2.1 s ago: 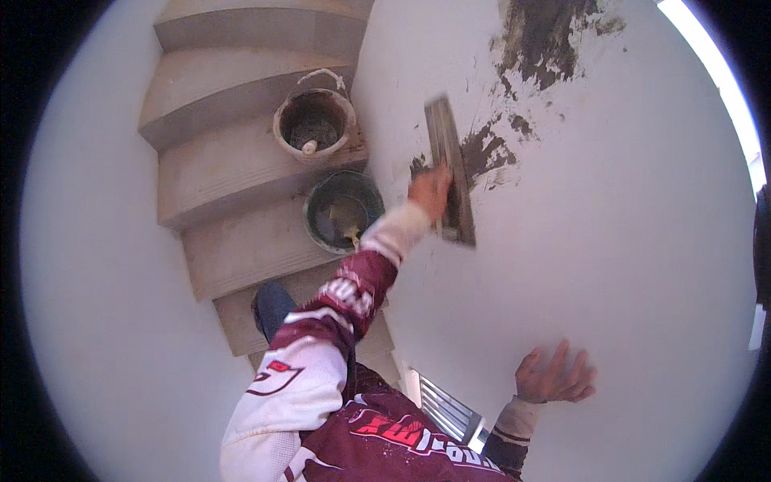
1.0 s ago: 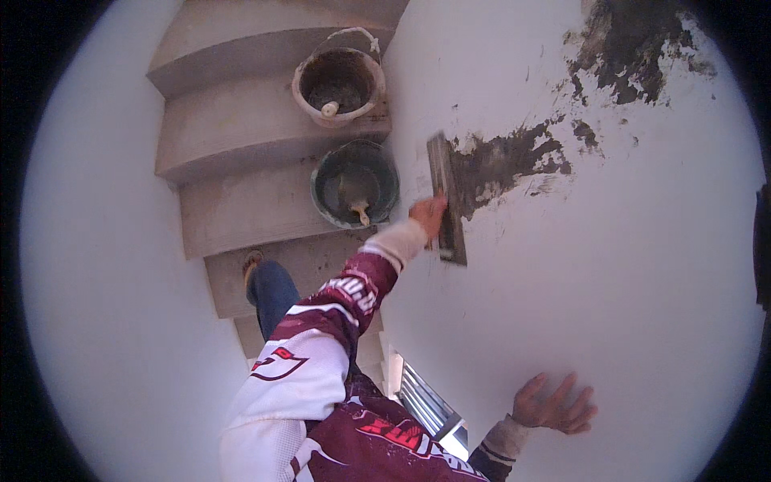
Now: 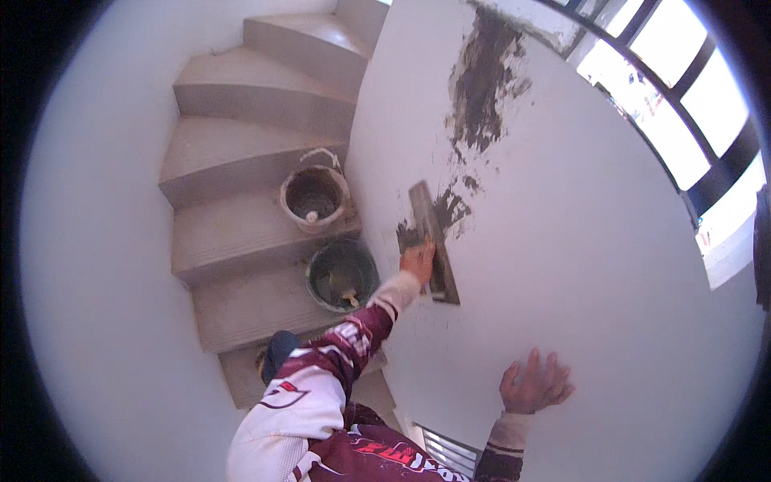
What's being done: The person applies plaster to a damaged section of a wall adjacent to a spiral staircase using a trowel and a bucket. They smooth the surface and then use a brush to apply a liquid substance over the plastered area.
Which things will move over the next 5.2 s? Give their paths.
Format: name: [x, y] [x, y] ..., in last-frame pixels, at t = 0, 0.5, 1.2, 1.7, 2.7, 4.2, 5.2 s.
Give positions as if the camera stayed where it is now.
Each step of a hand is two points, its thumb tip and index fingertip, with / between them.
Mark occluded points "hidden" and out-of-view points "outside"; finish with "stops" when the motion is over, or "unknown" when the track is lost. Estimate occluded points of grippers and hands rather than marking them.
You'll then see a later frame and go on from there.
rectangular plastering trowel: [434, 243] [480, 142] [449, 202] [447, 143] [297, 296] [312, 189] [310, 190]
left hand: [430, 247]/[429, 245] [478, 150]/[470, 140] [456, 209]/[449, 202] [452, 156]/[441, 158] [300, 303]/[287, 298] [295, 210]/[289, 190] [223, 357]/[224, 364]
right hand: [519, 364]/[536, 352] [517, 368]/[531, 357] [518, 369]/[530, 359] [516, 372]/[529, 360] [357, 419]/[360, 412] [344, 336]/[359, 332] [353, 317]/[360, 311]

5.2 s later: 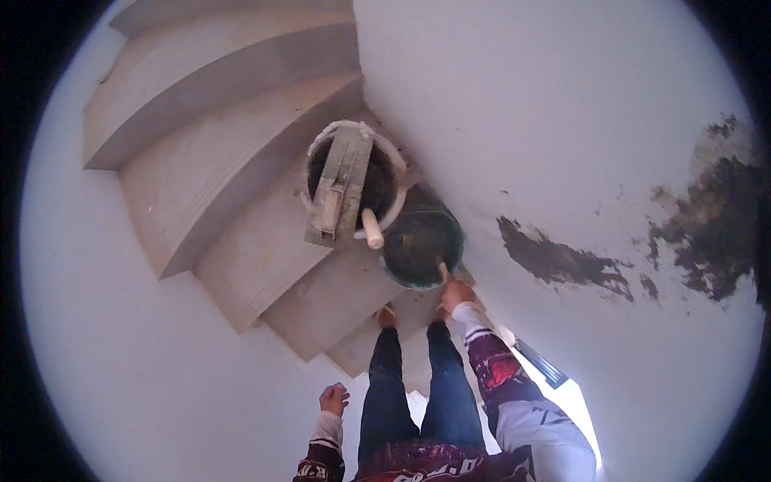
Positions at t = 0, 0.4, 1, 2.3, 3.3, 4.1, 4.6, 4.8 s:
wooden-handled paint brush: [442, 268] [436, 275] [442, 261] [456, 253] [496, 246] [508, 270] [555, 272] [500, 251]
left hand: [340, 385]/[342, 387] [348, 401]/[340, 410] [356, 390]/[348, 393] [340, 406]/[325, 399] [289, 289]/[277, 269] [299, 307]/[274, 287] [304, 311]/[279, 291] [309, 318]/[285, 295]
right hand: [447, 288]/[450, 275] [440, 284]/[440, 274] [440, 283]/[445, 270] [485, 264]/[484, 260] [473, 274]/[478, 263] [480, 307]/[484, 305] [512, 309]/[521, 311] [479, 282]/[483, 278]

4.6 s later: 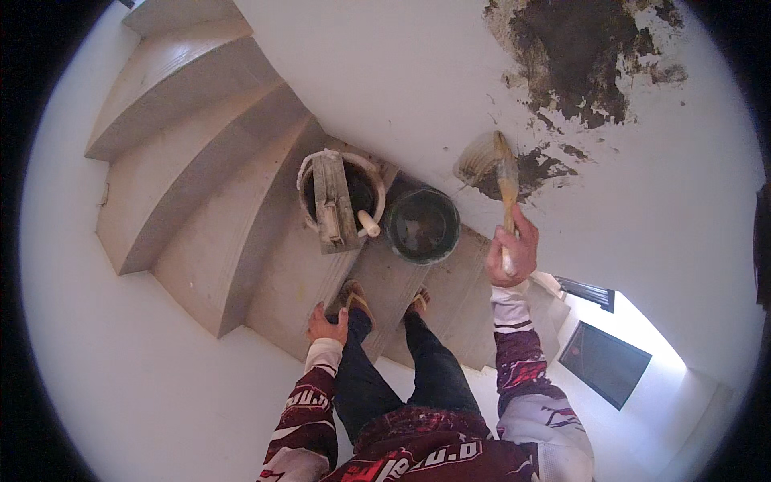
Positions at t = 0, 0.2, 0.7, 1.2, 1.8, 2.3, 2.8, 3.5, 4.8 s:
wooden-handled paint brush: [508, 188] [475, 198] [475, 194] [466, 201] [469, 205] [479, 186] [481, 210] [517, 235] [511, 222]
left hand: [344, 312]/[319, 305] [350, 315]/[325, 306] [350, 314]/[325, 305] [351, 313]/[325, 303] [353, 310]/[329, 300] [357, 302]/[331, 293] [359, 299]/[334, 289] [353, 301]/[329, 292] [360, 304]/[336, 294]
right hand: [491, 233]/[494, 230] [471, 230]/[471, 225] [469, 230]/[468, 225] [465, 231]/[464, 227] [464, 240]/[465, 232] [469, 233]/[472, 226] [477, 240]/[476, 230] [505, 271]/[508, 263] [502, 252]/[504, 248]

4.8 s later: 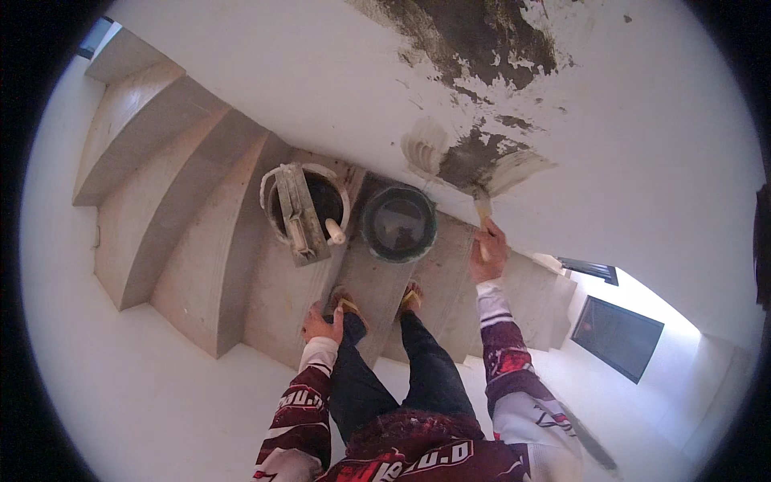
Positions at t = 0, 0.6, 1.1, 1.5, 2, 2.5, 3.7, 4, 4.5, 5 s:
wooden-handled paint brush: [483, 208] [478, 209] [462, 212] [539, 214] [460, 213] [507, 205] [441, 170] [511, 202] [540, 214] [501, 184]
left hand: [340, 310]/[316, 302] [343, 312]/[320, 303] [341, 316]/[318, 306] [340, 313]/[316, 306] [339, 317]/[316, 309] [327, 307]/[304, 299] [252, 346]/[217, 331] [220, 334]/[191, 322] [217, 281]/[192, 272] [225, 267]/[202, 257]
right hand: [477, 242]/[477, 237] [463, 241]/[468, 241] [456, 242]/[458, 238] [499, 258]/[500, 265] [446, 241]/[446, 237] [491, 246]/[494, 241] [414, 204]/[419, 203] [477, 239]/[483, 237] [486, 250]/[488, 245] [476, 239]/[474, 237]

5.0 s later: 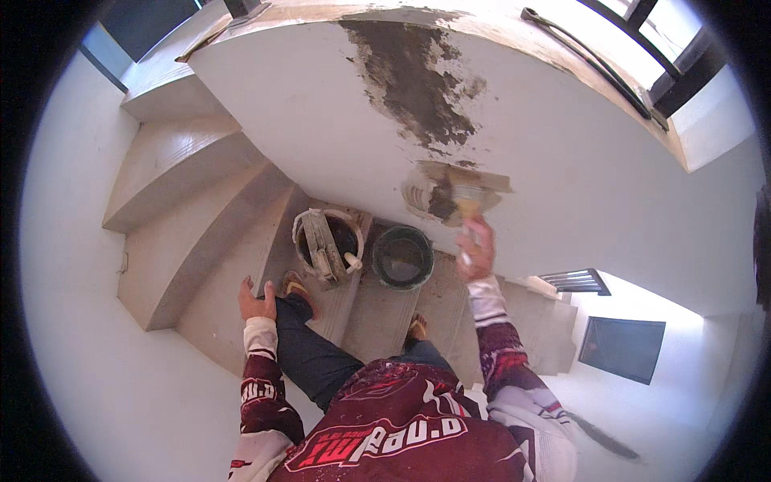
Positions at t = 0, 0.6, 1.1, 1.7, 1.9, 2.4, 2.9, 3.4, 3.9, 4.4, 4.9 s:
wooden-handled paint brush: [467, 205] [510, 196] [447, 184] [478, 109] [453, 77] [463, 106] [498, 220] [480, 106] [485, 223] [482, 156] [497, 218]
left hand: [268, 283]/[247, 276] [278, 278]/[256, 272] [274, 279]/[254, 274] [282, 271]/[261, 267] [282, 274]/[260, 269] [286, 272]/[264, 266] [278, 276]/[257, 273] [285, 273]/[265, 268] [283, 277]/[264, 270] [290, 271]/[269, 264] [283, 279]/[262, 272]
right hand: [456, 244]/[454, 241] [480, 236]/[481, 235] [444, 227]/[441, 213] [484, 173]/[475, 162] [465, 158]/[455, 151] [456, 186]/[457, 187] [490, 256]/[487, 250] [478, 184]/[475, 181] [481, 258]/[477, 254] [480, 207]/[477, 201] [490, 257]/[488, 251]

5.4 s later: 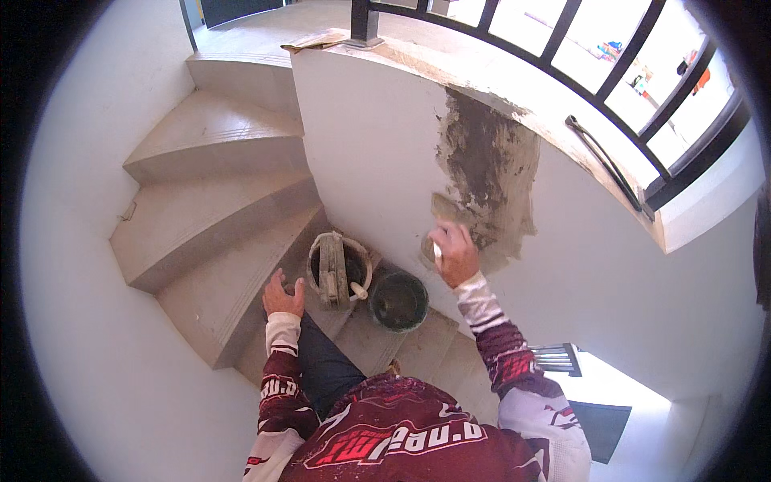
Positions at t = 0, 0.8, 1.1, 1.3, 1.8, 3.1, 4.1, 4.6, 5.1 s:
wooden-handled paint brush: [442, 229] [431, 142] [436, 176] [422, 132] [451, 230] [498, 268] [507, 275] [470, 247] [449, 223]
right hand: [442, 248]/[435, 235] [426, 196]/[425, 191] [425, 209]/[425, 205] [417, 184]/[417, 180] [441, 259]/[439, 249] [484, 295]/[486, 289] [479, 301]/[482, 296] [456, 276]/[458, 270] [431, 256]/[429, 248]

